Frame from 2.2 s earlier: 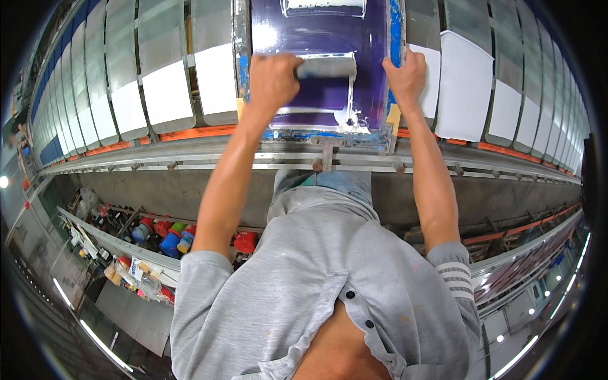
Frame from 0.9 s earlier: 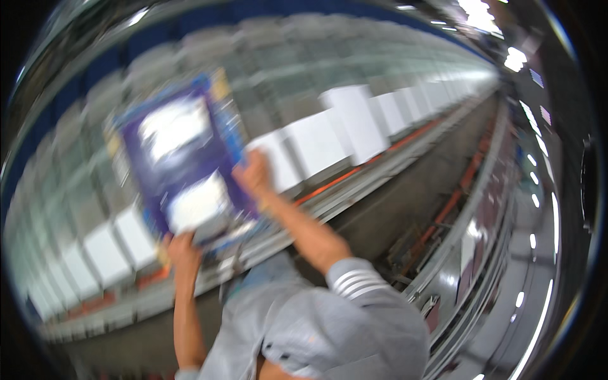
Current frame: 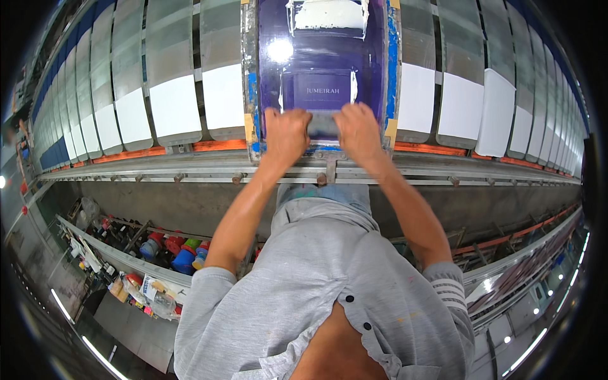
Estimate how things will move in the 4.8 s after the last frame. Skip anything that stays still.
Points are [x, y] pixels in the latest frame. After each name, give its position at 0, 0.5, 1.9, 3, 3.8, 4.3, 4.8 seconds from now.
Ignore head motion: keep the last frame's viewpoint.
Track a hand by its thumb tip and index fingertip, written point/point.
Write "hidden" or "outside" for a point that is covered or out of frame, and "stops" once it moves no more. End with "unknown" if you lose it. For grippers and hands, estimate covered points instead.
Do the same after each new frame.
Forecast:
purple screen-printing frame: [321, 59] [321, 59] [323, 60] [232, 68] [226, 70] stops
gray squeegee: [320, 124] [321, 76] [325, 92] [237, 128] [240, 76] [239, 159] [238, 122]
left hand: [300, 126]/[311, 115] [296, 82]/[308, 73] [294, 98]/[308, 85] [214, 137]/[223, 123] [220, 86]/[230, 77] [219, 157]/[231, 146] [220, 117]/[229, 111]
right hand: [342, 127]/[335, 118] [343, 78]/[337, 75] [386, 74]/[401, 65] [304, 70]/[322, 57] [252, 85]/[254, 71] [256, 157]/[253, 148] [258, 116]/[249, 109]

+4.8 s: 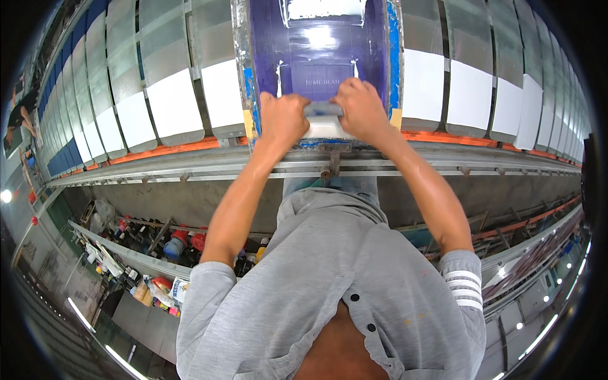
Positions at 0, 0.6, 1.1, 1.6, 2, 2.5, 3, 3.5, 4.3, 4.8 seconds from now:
purple screen-printing frame: [320, 52] [320, 52] [322, 49] [290, 49] [233, 57] [235, 54] [233, 56] [234, 55] stops
gray squeegee: [320, 110] [310, 118] [320, 65] [298, 125] [241, 125] [230, 124] [220, 134] [216, 134] [234, 82] [243, 151]
left hand: [298, 104]/[308, 97] [286, 125]/[292, 115] [290, 72]/[301, 61] [270, 137]/[279, 117] [219, 136]/[226, 119] [207, 137]/[217, 118] [199, 144]/[211, 122] [199, 142]/[210, 121] [212, 96]/[222, 86] [226, 157]/[233, 142]
right hand: [346, 105]/[334, 97] [360, 85]/[372, 67] [390, 61]/[407, 50] [367, 58]/[383, 52] [304, 61]/[322, 47] [287, 64]/[298, 51] [272, 82]/[279, 88] [272, 82]/[278, 88] [259, 87]/[252, 78] [264, 154]/[255, 141]

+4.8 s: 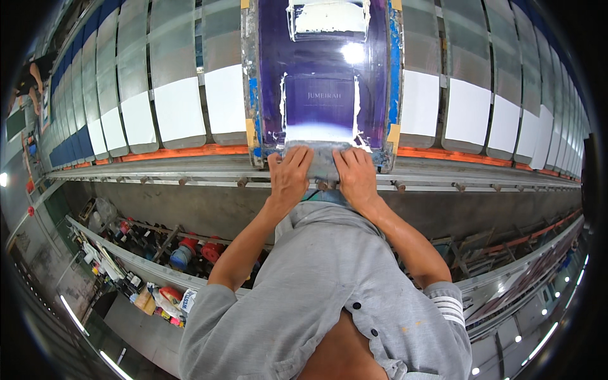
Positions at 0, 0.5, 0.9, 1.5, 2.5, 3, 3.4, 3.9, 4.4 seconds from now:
purple screen-printing frame: [323, 62] [323, 62] [323, 62] [327, 61] [254, 63] [245, 66] stops
gray squeegee: [322, 160] [324, 119] [324, 115] [324, 93] [253, 134] [248, 136] [248, 99] [245, 93] [245, 83]
left hand: [301, 165]/[312, 150] [303, 115]/[312, 108] [303, 114]/[311, 106] [296, 99]/[304, 89] [230, 142]/[238, 129] [228, 138]/[236, 126] [227, 103]/[236, 94] [223, 106]/[236, 98] [224, 97]/[236, 88]
right hand: [344, 165]/[338, 151] [351, 115]/[341, 107] [349, 114]/[340, 102] [389, 79]/[406, 69] [320, 74]/[339, 59] [284, 79]/[301, 62] [263, 98]/[260, 96] [267, 97]/[267, 95] [269, 92]/[262, 84]

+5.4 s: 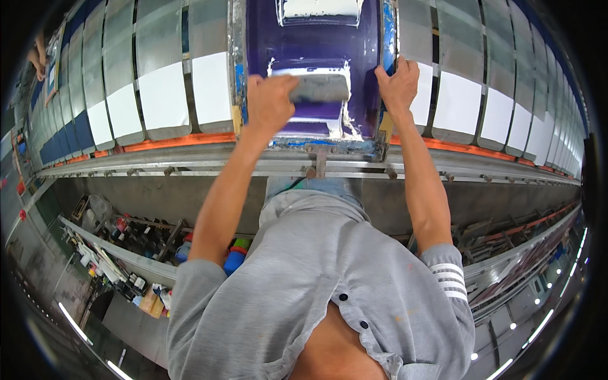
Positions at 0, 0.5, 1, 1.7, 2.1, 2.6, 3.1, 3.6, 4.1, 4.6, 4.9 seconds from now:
purple screen-printing frame: [313, 52] [249, 48] [230, 56] [225, 57] [225, 57] [225, 57] [225, 57] [243, 56] [229, 53] [174, 66] [186, 65]
gray squeegee: [313, 88] [248, 125] [231, 122] [223, 74] [227, 149] [231, 114] [236, 133] [237, 70] [230, 128] [175, 130] [182, 128]
left hand: [283, 96]/[297, 80] [227, 134]/[237, 118] [206, 131]/[216, 114] [206, 82]/[218, 72] [208, 148]/[220, 135] [212, 110]/[224, 100] [220, 134]/[228, 125] [212, 84]/[220, 76] [211, 138]/[216, 121] [161, 136]/[166, 124] [171, 136]/[173, 129]
right hand: [380, 68]/[397, 58] [323, 61]/[338, 55] [297, 63]/[313, 53] [244, 75]/[244, 72] [249, 147]/[245, 136] [253, 108]/[250, 104] [248, 134]/[251, 115] [304, 62]/[323, 47] [299, 58]/[320, 41] [231, 67]/[246, 49] [240, 65]/[254, 48]

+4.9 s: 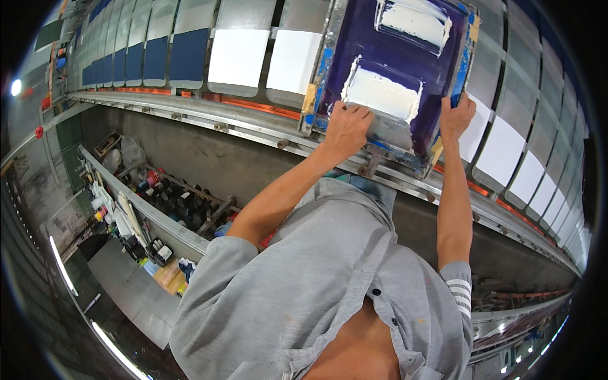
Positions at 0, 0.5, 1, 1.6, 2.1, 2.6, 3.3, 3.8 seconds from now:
purple screen-printing frame: [394, 62] [391, 61] [391, 61] [391, 61] [391, 61] [393, 58] [326, 38] [317, 39]
gray squeegee: [382, 127] [390, 80] [381, 105] [390, 80] [370, 114] [371, 119] [309, 106] [306, 87]
left hand: [359, 127]/[367, 121] [366, 76]/[377, 76] [355, 98]/[365, 98] [364, 79]/[374, 79] [350, 115]/[350, 105] [348, 117]/[365, 107] [283, 105]/[294, 97] [285, 88]/[295, 83]
right hand: [443, 97]/[460, 91] [407, 96]/[406, 84] [402, 119]/[398, 112] [405, 98]/[401, 87] [438, 97]/[459, 95] [443, 96]/[461, 91] [389, 71]/[409, 65] [340, 62]/[356, 47]

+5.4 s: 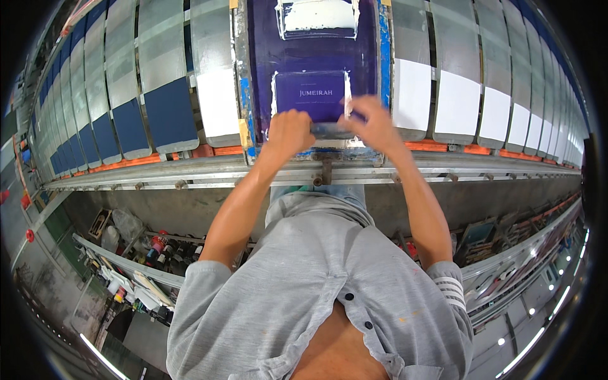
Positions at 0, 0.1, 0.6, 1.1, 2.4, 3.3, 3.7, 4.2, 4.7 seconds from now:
purple screen-printing frame: [313, 60] [313, 60] [313, 60] [235, 64] [233, 69] [233, 69] [233, 69] [236, 68] [156, 90]
gray squeegee: [323, 130] [324, 120] [313, 113] [243, 137] [235, 154] [240, 114] [249, 125] [238, 129] [166, 161]
left hand: [302, 135]/[306, 126] [304, 129]/[303, 122] [287, 122]/[299, 105] [218, 145]/[227, 132] [217, 158]/[227, 144] [217, 117]/[228, 109] [231, 135]/[232, 126] [218, 139]/[225, 122] [152, 168]/[153, 155]
right hand: [346, 117]/[353, 99] [372, 79]/[395, 66] [379, 78]/[396, 64] [306, 76]/[323, 59] [251, 154]/[249, 148] [259, 115]/[253, 105] [295, 86]/[319, 68] [303, 80]/[322, 64] [216, 99]/[225, 89]

